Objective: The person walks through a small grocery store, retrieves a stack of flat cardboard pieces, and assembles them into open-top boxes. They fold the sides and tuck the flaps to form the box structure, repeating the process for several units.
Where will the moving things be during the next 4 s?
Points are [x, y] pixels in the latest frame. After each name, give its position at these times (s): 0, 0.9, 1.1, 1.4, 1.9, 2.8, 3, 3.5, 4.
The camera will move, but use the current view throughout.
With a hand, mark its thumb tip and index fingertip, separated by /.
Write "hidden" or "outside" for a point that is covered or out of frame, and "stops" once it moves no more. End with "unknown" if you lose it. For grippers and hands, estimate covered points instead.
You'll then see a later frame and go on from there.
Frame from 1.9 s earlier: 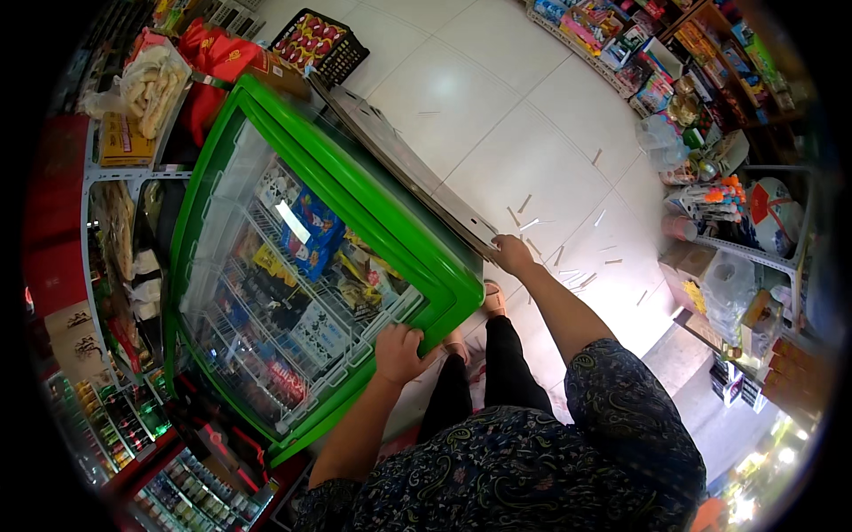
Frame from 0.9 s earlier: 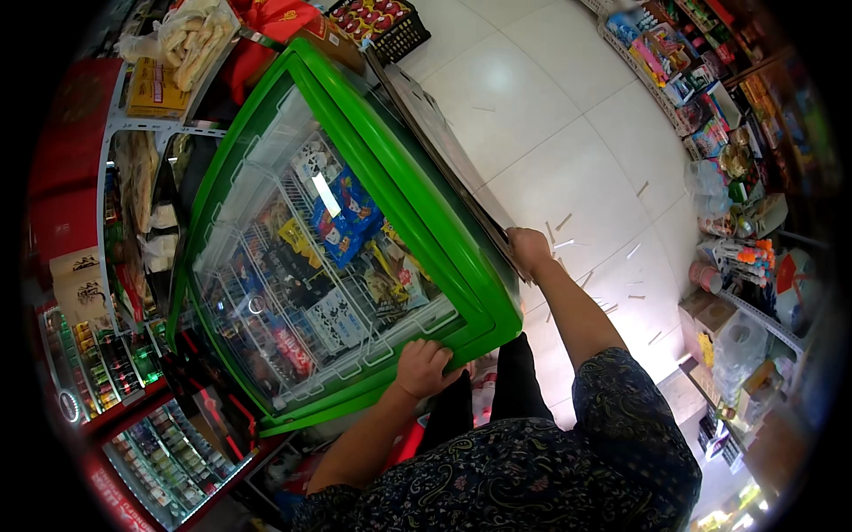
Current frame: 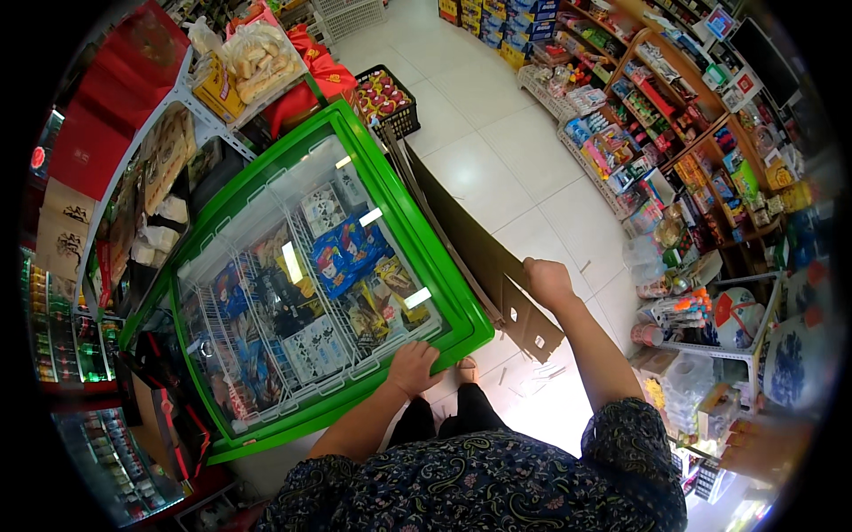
brown cardboard box blank: [479, 250] [647, 182] [570, 146] [346, 227] [335, 296] [316, 302] stops
left hand: [445, 372]/[434, 360] [539, 340]/[534, 321] [488, 326]/[505, 292] [310, 338]/[305, 322] [279, 349]/[269, 346] [307, 433]/[294, 407] [328, 420]/[319, 413] [361, 386]/[357, 384] [384, 373]/[383, 363]

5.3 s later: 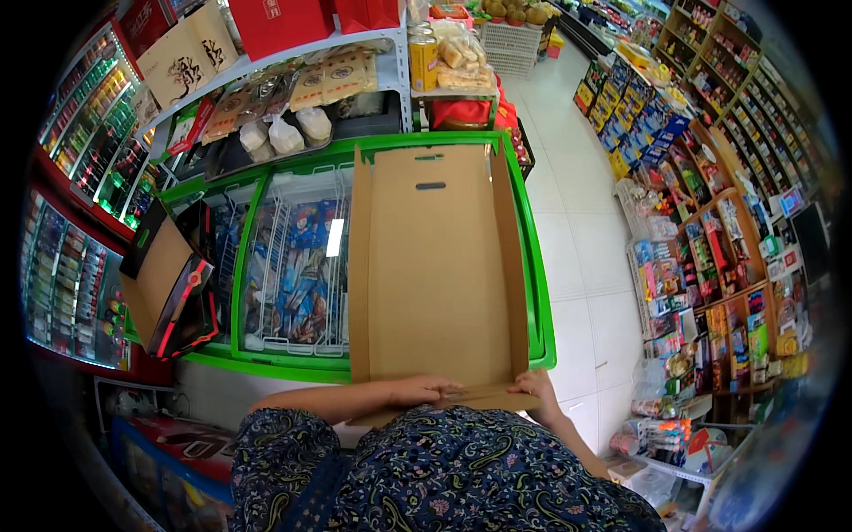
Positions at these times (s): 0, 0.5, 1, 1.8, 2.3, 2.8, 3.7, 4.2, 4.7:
brown cardboard box blank: [437, 286] [427, 279] [426, 284] [427, 275] [425, 277] [434, 274] [423, 272] [428, 272] [416, 270]
left hand: [447, 401]/[461, 390] [388, 403]/[384, 398] [370, 388]/[365, 376] [367, 382]/[357, 372] [393, 398]/[403, 368] [410, 393]/[419, 385] [394, 398]/[406, 388] [389, 396]/[398, 385] [378, 384]/[384, 369]
right hand: [514, 395]/[513, 393] [515, 388]/[512, 385] [515, 383]/[513, 383] [510, 361]/[533, 353] [492, 381]/[485, 354] [489, 393]/[482, 381] [478, 390]/[468, 380] [478, 396]/[473, 386] [466, 378]/[451, 359]

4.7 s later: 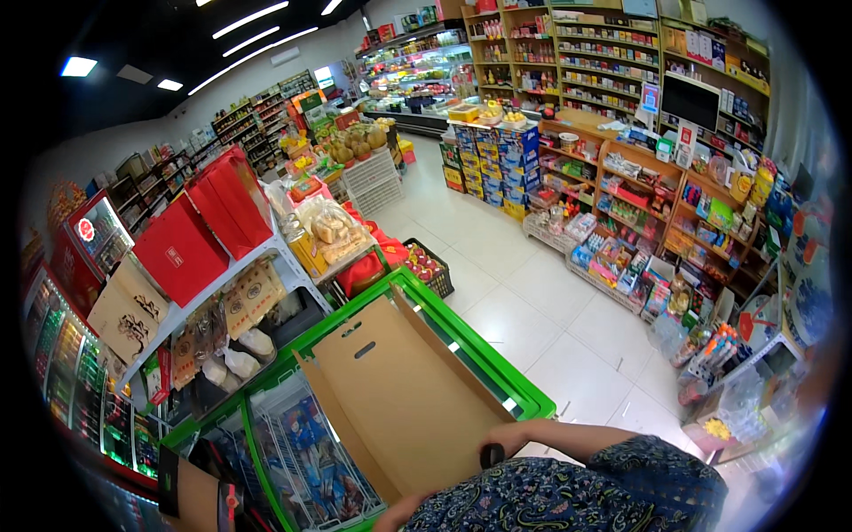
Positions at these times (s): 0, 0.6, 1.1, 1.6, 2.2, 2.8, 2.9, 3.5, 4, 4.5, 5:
brown cardboard box blank: [406, 410] [414, 393] [468, 383] [455, 396] [460, 364] [433, 417] [432, 419] [426, 409] stops
left hand: [432, 508]/[432, 495] [351, 454]/[350, 448] [352, 360]/[358, 341] [389, 332]/[398, 308] [497, 461]/[497, 457] [434, 493]/[422, 493] [433, 496]/[420, 496] [460, 470]/[450, 474] [484, 453]/[481, 444] [482, 454]/[483, 443] [477, 462]/[482, 449]
right hand: [498, 462]/[478, 456] [502, 416]/[508, 412] [557, 291]/[550, 237] [532, 312]/[536, 307] [519, 291]/[528, 289] [543, 405]/[525, 398] [555, 413]/[533, 413] [517, 416]/[522, 403] [518, 418]/[521, 405] [572, 445]/[560, 436] [535, 430]/[526, 417]

